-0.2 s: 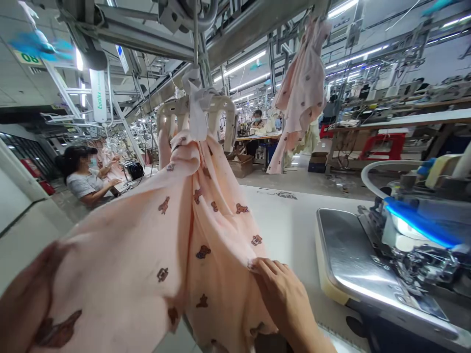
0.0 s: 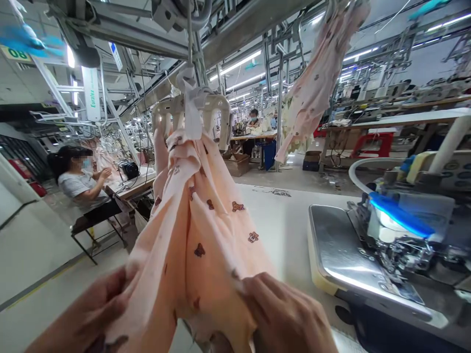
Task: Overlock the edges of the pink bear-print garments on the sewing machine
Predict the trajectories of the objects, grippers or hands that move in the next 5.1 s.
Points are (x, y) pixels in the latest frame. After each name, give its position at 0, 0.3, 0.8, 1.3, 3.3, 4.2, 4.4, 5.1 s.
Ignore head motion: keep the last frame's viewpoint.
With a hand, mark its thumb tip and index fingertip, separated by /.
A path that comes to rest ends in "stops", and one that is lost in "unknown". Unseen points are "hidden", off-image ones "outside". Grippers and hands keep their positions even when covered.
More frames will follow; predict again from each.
pink bear-print garment: (188, 255) (198, 252) (214, 247) (228, 243) (238, 231) (265, 226) (276, 231) (270, 235)

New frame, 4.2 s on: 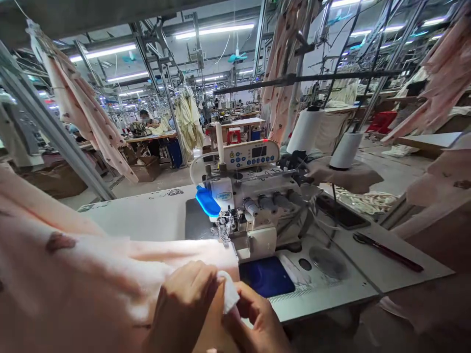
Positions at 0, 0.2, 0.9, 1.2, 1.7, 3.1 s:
pink bear-print garment: (96, 279) (108, 280) (123, 275) (123, 275) (135, 280) (112, 282)
left hand: (209, 277)/(210, 289) (206, 247)/(195, 265) (214, 243)/(210, 253) (213, 235)/(211, 244) (214, 306)/(230, 288) (222, 307)/(237, 286)
right hand: (225, 312)/(216, 306) (227, 292)/(221, 274) (239, 270)/(225, 260) (237, 258)/(230, 238) (228, 290)/(229, 279) (262, 306)/(252, 309)

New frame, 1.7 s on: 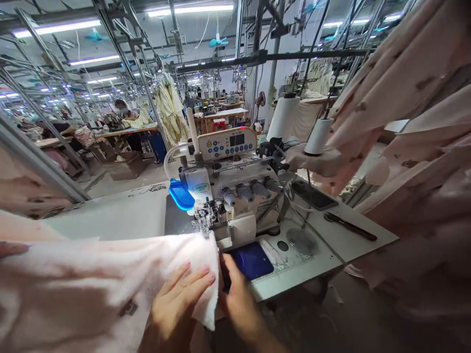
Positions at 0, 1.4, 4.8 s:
pink bear-print garment: (103, 289) (73, 296) hidden
right hand: (209, 282)/(211, 271) (240, 294)/(230, 299) outside

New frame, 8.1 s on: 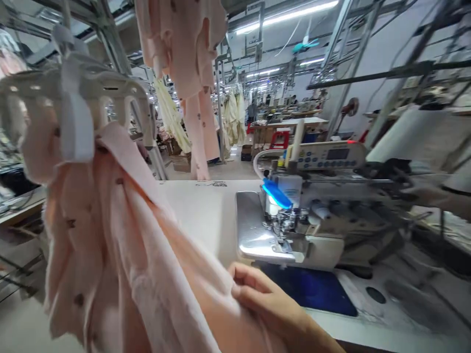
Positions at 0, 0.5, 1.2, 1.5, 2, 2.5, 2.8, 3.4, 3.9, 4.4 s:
pink bear-print garment: (147, 260) (175, 238) (190, 234) (191, 234) (200, 238) (206, 241) (203, 247) (206, 247) (204, 242) (209, 238)
right hand: (234, 301)/(232, 299) (299, 250)/(291, 249) (286, 271)/(278, 284) (284, 258)/(284, 260) (296, 249)/(284, 237) (290, 283)/(288, 273) (295, 327)/(303, 347) (326, 330)/(309, 314) (325, 307)/(312, 306) (312, 265)/(300, 262)

